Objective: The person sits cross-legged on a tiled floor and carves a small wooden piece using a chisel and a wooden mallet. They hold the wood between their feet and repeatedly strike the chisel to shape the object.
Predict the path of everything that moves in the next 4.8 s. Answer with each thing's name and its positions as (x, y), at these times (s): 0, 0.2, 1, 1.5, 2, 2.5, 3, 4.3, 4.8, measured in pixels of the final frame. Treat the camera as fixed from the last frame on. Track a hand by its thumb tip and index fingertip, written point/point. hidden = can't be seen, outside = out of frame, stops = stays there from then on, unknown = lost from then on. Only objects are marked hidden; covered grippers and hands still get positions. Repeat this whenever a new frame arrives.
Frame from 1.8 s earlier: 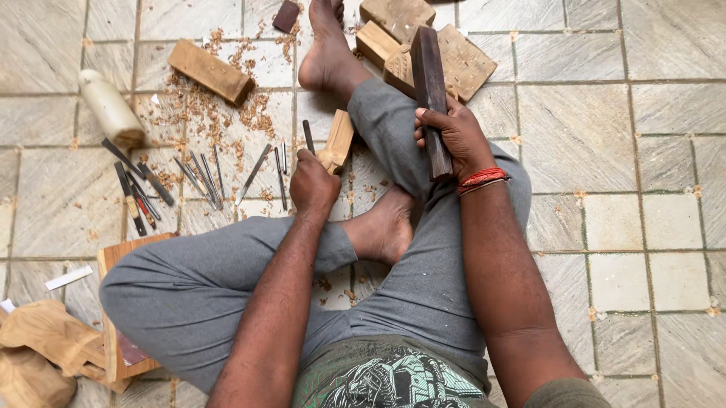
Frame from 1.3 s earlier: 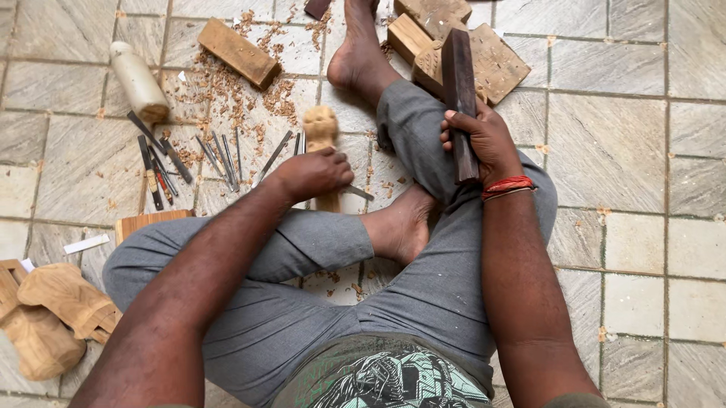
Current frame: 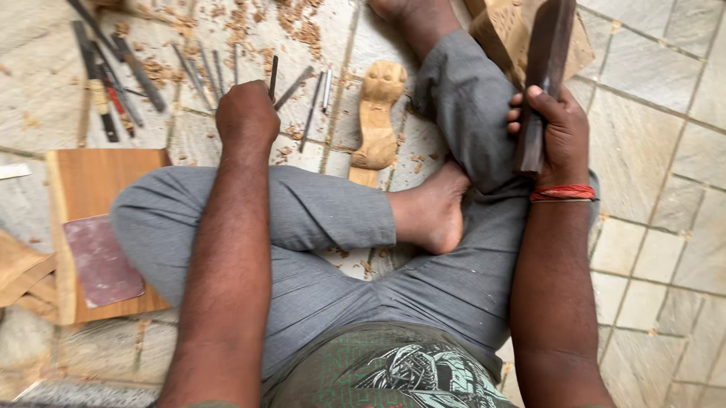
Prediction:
dark wooden mallet: (544, 82) (546, 80) (547, 84) (547, 88) (549, 89) (548, 92) (546, 95) (503, 119) (477, 121)
wide flat steel chisel: (272, 88) (254, 85) (238, 83) (253, 92) stops
thin dark steel chisel: (236, 66) (236, 66) (236, 66) (236, 66) (236, 66) (236, 65) (372, 96) (421, 109) (421, 113)
left hand: (267, 111)/(266, 105) (249, 107)/(244, 98) (286, 112)/(272, 112) (219, 72)/(214, 73) (239, 91)/(220, 91) (253, 84)/(227, 85) (380, 114)/(371, 92) (410, 127)/(413, 113) (403, 126)/(409, 114)
right hand: (534, 88)/(531, 82) (537, 87)/(532, 82) (538, 90)/(536, 84) (540, 92)/(536, 85) (544, 91)/(538, 86) (543, 93)/(536, 90) (542, 88)/(536, 84) (474, 133)/(514, 73) (465, 139)/(492, 79)

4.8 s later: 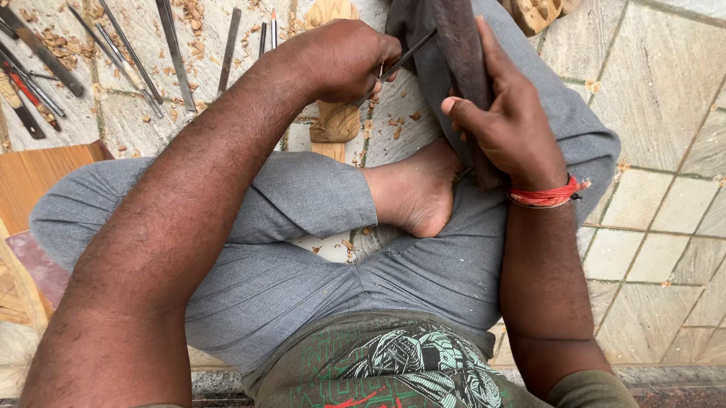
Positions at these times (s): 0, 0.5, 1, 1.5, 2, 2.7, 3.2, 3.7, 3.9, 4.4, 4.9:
dark wooden mallet: (467, 74) (475, 75) (488, 75) (456, 66) (509, 66) (459, 63) (478, 58) (452, 55) (445, 61) (502, 68) (503, 77)
thin dark steel chisel: (399, 61) (394, 53) (390, 58) (387, 63) (383, 52) (374, 56) (366, 55) (365, 52) (369, 55) (386, 53) (396, 54)
left hand: (378, 80)/(385, 64) (376, 83)/(377, 68) (374, 85)/(374, 71) (363, 82)/(371, 70) (361, 76)/(370, 58) (352, 79)/(356, 72) (355, 81)/(351, 73) (349, 88)/(343, 75) (345, 94)/(339, 84) (363, 71)/(357, 55) (375, 69)/(369, 49)
right hand: (452, 100)/(488, 11) (453, 99)/(488, 11) (461, 93)/(502, 7) (459, 98)/(489, 8) (478, 65)/(506, 14) (438, 96)/(462, 23) (446, 86)/(466, 26) (447, 100)/(463, 23) (453, 110)/(460, 31) (481, 75)/(491, 22) (480, 62)/(486, 37)

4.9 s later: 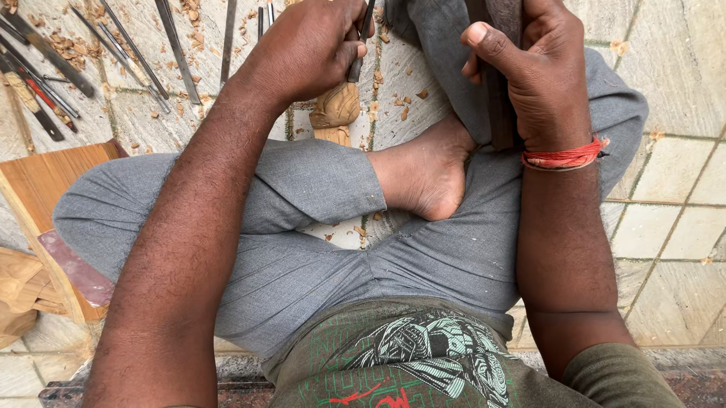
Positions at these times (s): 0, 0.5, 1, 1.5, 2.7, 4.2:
dark wooden mallet: (498, 48) (493, 33) (501, 31) (505, 30) (472, 35) (446, 33)
left hand: (364, 49)/(356, 28) (366, 51)/(366, 25) (361, 48)/(366, 28) (361, 48)/(369, 29) (362, 52)/(367, 34) (351, 57)/(345, 41)
right hand: (469, 32)/(478, 4) (458, 47)/outside (463, 38)/(483, 1) (466, 33)/(484, 3) (454, 55)/(473, 2) (444, 69)/(464, 1)

